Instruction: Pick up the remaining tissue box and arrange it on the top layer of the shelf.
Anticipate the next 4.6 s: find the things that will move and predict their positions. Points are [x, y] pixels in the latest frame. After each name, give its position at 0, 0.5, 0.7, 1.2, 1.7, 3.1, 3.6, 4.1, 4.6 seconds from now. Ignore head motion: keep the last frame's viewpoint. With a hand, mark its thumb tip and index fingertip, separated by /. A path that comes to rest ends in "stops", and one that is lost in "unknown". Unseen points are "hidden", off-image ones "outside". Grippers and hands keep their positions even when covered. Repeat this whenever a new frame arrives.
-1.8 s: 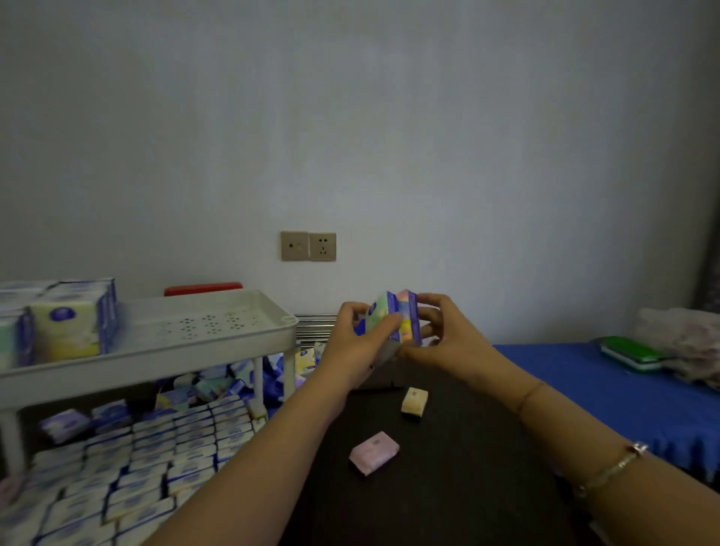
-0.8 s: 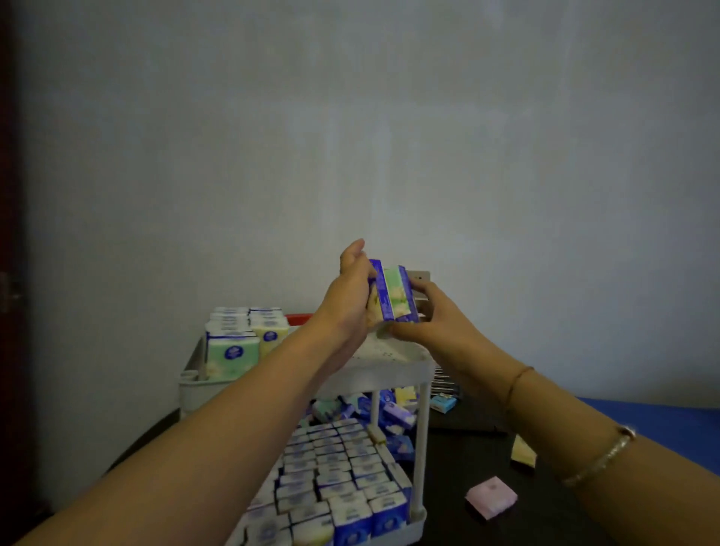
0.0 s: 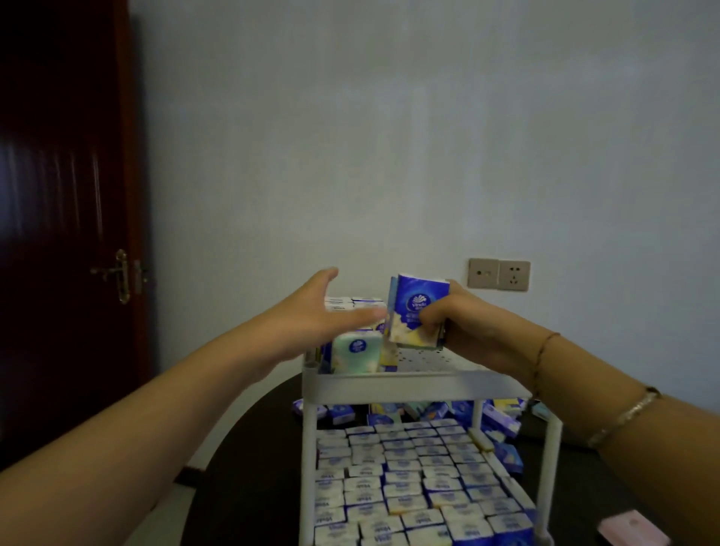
stack of blue and green tissue packs: [416, 311] [400, 346] [397, 349] [383, 330] stops
stack of blue tissue packs: hidden hidden hidden hidden hidden [538, 456] [545, 412] [536, 410] [504, 428]
left hand: [386, 308]/[345, 260] [371, 366]/[355, 311] [366, 362]/[321, 294] [384, 353]/[351, 261] [505, 488]/[530, 480] [522, 472]/[507, 445] [541, 431]/[513, 383] [536, 416]/[518, 394] [508, 421]/[483, 397]
right hand: [417, 332]/[407, 302] [403, 367]/[394, 320] [400, 371]/[391, 334] [440, 346]/[431, 301] [605, 436]/[600, 428] [512, 432]/[506, 413] [550, 406]/[529, 404] [506, 451]/[494, 436] [574, 448]/[577, 433]

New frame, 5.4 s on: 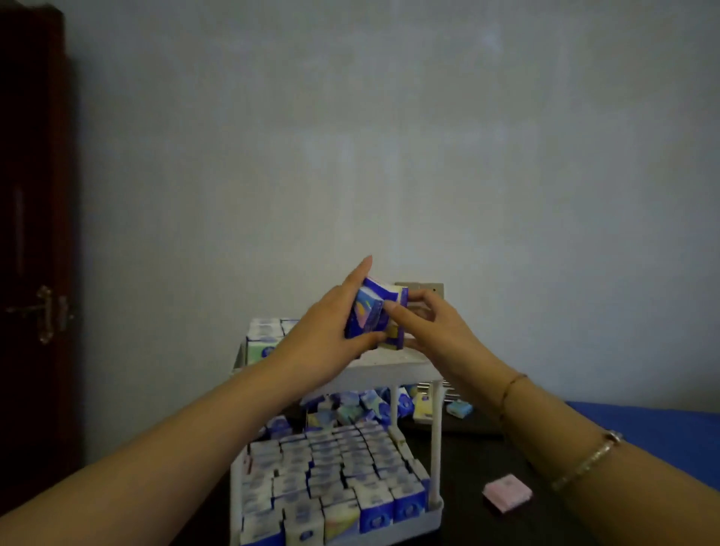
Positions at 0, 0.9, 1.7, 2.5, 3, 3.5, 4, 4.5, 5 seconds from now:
stack of blue tissue packs: [378, 313] [358, 302] [345, 340] [331, 333] [324, 340] stops
left hand: [389, 332]/[373, 249] [356, 292]/[369, 254] [345, 346]/[350, 310] [310, 319]/[308, 316] [315, 302]/[313, 307] [507, 349]/[520, 350] [455, 424]/[440, 403] [438, 404]/[413, 398] [442, 411]/[422, 397]
right hand: [385, 301]/[389, 297] [369, 294]/[362, 297] [345, 355]/[344, 327] [330, 350]/[339, 339] [363, 323]/[358, 320] [525, 376]/[515, 370] [524, 435]/[514, 427] [473, 424]/[465, 412] [480, 425]/[471, 413]

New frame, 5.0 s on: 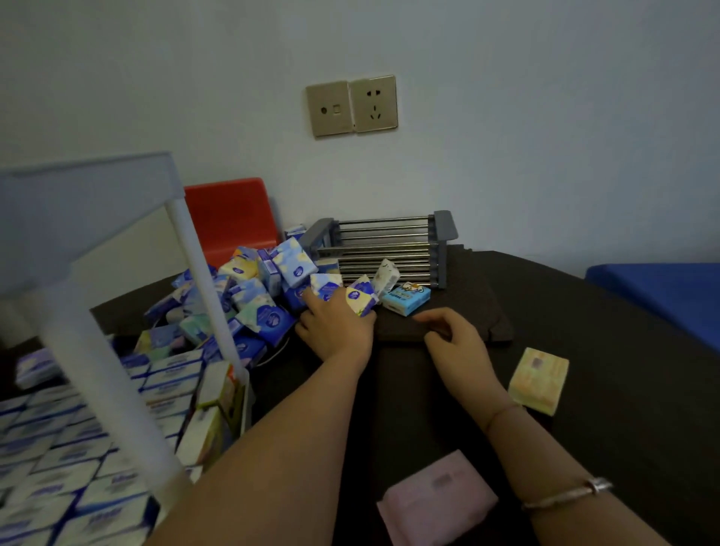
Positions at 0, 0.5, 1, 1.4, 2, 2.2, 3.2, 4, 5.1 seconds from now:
yellow and blue tissue pack: [361, 297] [402, 330] [183, 221] hidden hidden hidden outside outside outside
lavender tissue packs: hidden [433, 322] [465, 188] hidden hidden hidden outside outside hidden
left hand: [371, 307]/[340, 287] [421, 336]/[395, 298] unknown
right hand: [428, 333]/[415, 311] [440, 303]/[426, 320] [362, 137]/[423, 184] unknown

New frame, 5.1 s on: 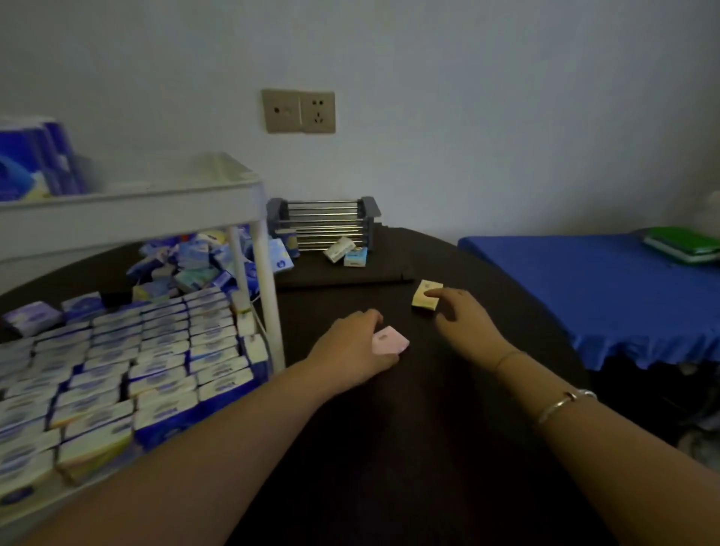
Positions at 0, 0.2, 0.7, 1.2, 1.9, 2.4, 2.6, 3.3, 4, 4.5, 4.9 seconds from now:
white two-tier plastic shelf: [135, 287] [135, 287] [135, 287] [135, 287] [135, 287] [135, 287] [135, 287] [135, 287] [135, 287] [172, 284] [261, 277]
pink tissue pack: [388, 342] [388, 343] [366, 347] outside outside outside stops
pale yellow tissue pack: [426, 295] [426, 293] [410, 337] [84, 399] outside outside outside outside outside hidden hidden
left hand: [399, 359]/[386, 317] [396, 356]/[388, 319] [376, 365]/[368, 311] outside outside outside outside outside outside outside [16, 488]/[16, 405]
right hand: [436, 316]/[426, 286] [413, 306]/[414, 277] [405, 349]/[407, 324] [62, 417]/[121, 347] outside outside outside outside outside outside/[33, 386] [72, 448]/[123, 381]

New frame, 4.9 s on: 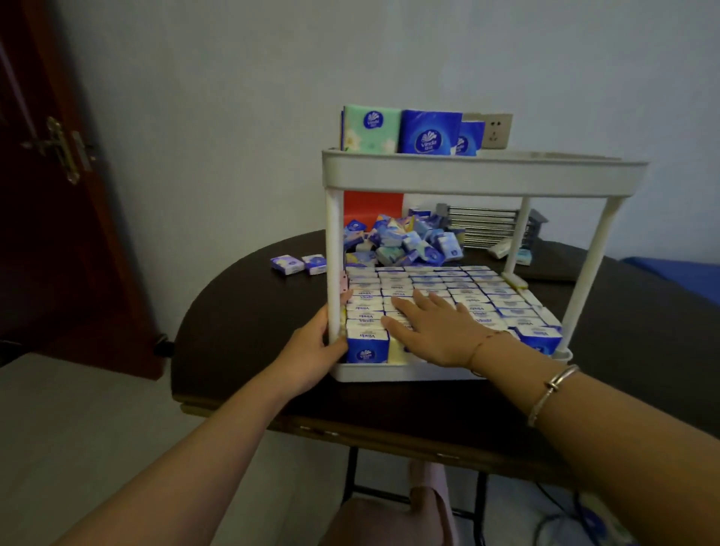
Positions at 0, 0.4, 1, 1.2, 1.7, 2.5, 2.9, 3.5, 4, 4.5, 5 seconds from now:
white two-tier plastic shelf: [464, 250] [599, 261] [688, 358] stops
white patterned tissue pack: [501, 249] [501, 249] [501, 249] [501, 249] [501, 249] [497, 243] [486, 248] [480, 198] [451, 95] [519, 28] [521, 94]
light blue cartoon tissue pack: [523, 257] [523, 257] [523, 257] [523, 257] [523, 257] hidden hidden hidden [433, 112] [460, 97] [481, 105]
small navy and yellow tissue pack: hidden hidden hidden hidden [456, 234] [456, 234] [459, 233] [456, 204] [461, 185] [467, 161] [476, 127]
left hand: [353, 335]/[348, 289] [472, 326]/[461, 286] [461, 316]/[450, 269] [410, 290]/[410, 255] [374, 244]/[382, 230] [415, 221]/[426, 215] [451, 226]/[456, 222] [450, 194]/[448, 190] [424, 126]/[431, 116] [449, 83]/[448, 91] [470, 87]/[488, 96]
right hand: [384, 319]/[391, 295] [508, 318]/[510, 298] [509, 294]/[516, 304] [440, 269]/[443, 274] [431, 243]/[443, 241] [482, 243]/[513, 242] [469, 249]/[497, 249] [460, 201]/[482, 197] [434, 106]/[438, 93] [504, 32]/[506, 32] [505, 101]/[515, 79]

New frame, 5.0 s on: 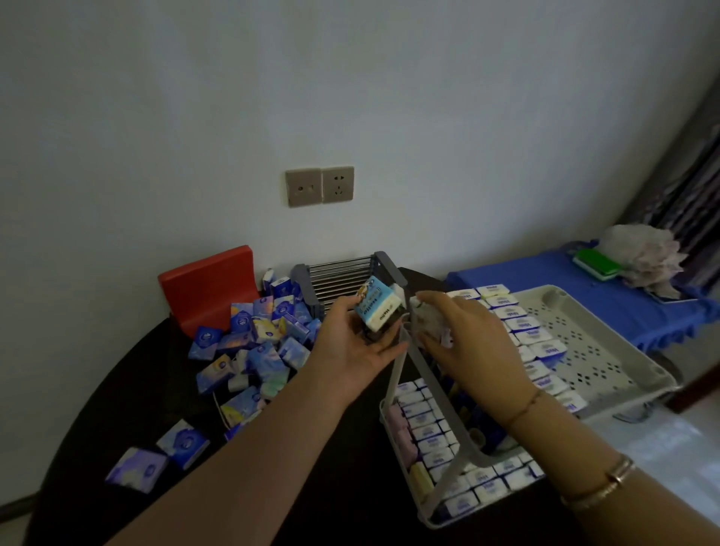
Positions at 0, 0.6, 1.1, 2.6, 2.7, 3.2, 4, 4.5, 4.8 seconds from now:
white patterned tissue pack: [430, 322] [431, 334] [430, 328] hidden hidden hidden hidden [438, 339] [438, 339]
light blue cartoon tissue pack: [378, 304] [392, 293] [396, 284] [412, 308] [418, 309] [410, 345] [424, 353] [458, 387] [469, 392]
small navy and yellow tissue pack: [377, 326] [394, 315] hidden [436, 318] [442, 316] [448, 348] [454, 367] hidden hidden
left hand: [367, 297]/[387, 299] [382, 285]/[402, 284] [384, 277]/[406, 276] [395, 300]/[421, 301] [398, 301]/[426, 305] [399, 328]/[416, 341] [415, 336]/[413, 336] [466, 385]/[446, 369] [484, 421]/[459, 387]
right hand: [415, 330]/[415, 290] [424, 342]/[419, 315] [428, 344]/[430, 321] [442, 328]/[445, 294] [438, 335]/[449, 293] [451, 358]/[434, 330] [456, 365]/[444, 359] [471, 377]/[455, 349] [480, 374]/[456, 365]

